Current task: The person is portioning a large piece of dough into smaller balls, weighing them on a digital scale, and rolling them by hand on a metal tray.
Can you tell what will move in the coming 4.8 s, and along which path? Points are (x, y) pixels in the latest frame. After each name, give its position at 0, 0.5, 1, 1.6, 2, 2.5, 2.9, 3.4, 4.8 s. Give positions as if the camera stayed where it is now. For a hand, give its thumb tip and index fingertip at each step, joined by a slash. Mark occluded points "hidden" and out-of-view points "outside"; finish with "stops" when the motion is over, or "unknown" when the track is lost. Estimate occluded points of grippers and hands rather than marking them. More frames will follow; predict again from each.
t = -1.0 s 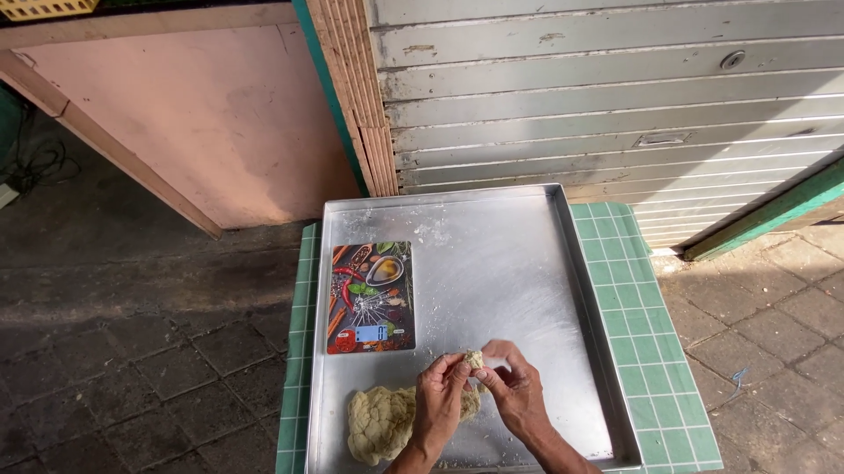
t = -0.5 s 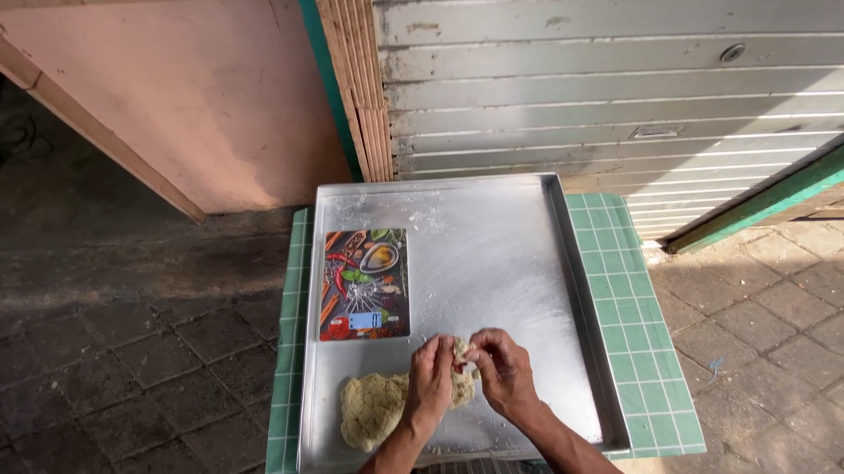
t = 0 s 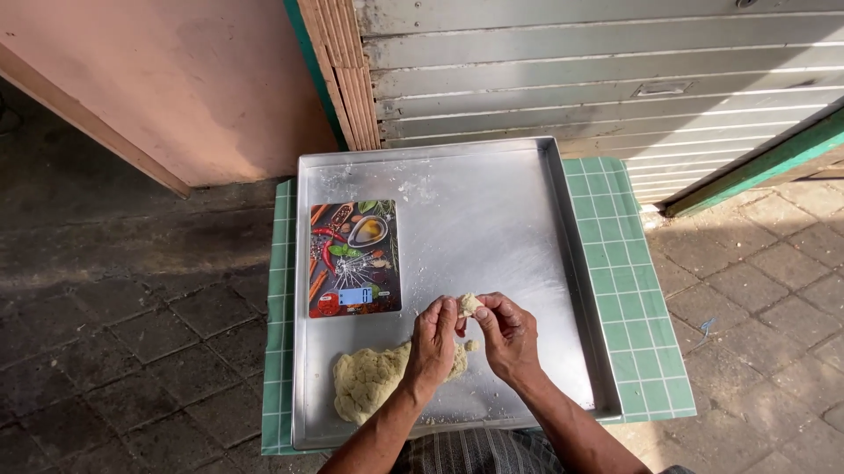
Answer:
small piece of pale dough: (468, 305) (470, 316) (461, 309) (462, 309) (463, 313) (472, 307) (482, 292) (477, 301) (476, 285)
left hand: (447, 302)/(461, 320) (455, 307)/(468, 329) (464, 308)/(466, 301) (446, 299)/(460, 304) (457, 312)/(463, 327) (457, 295)/(473, 317) (472, 282)/(475, 288) (466, 295)/(465, 283) (466, 308)/(465, 288)
right hand: (474, 307)/(466, 305) (468, 321)/(470, 309) (474, 306)/(468, 315) (466, 313)/(464, 298) (469, 311)/(462, 311) (472, 308)/(470, 305) (487, 292)/(484, 294) (477, 294)/(474, 306) (473, 273)/(479, 283)

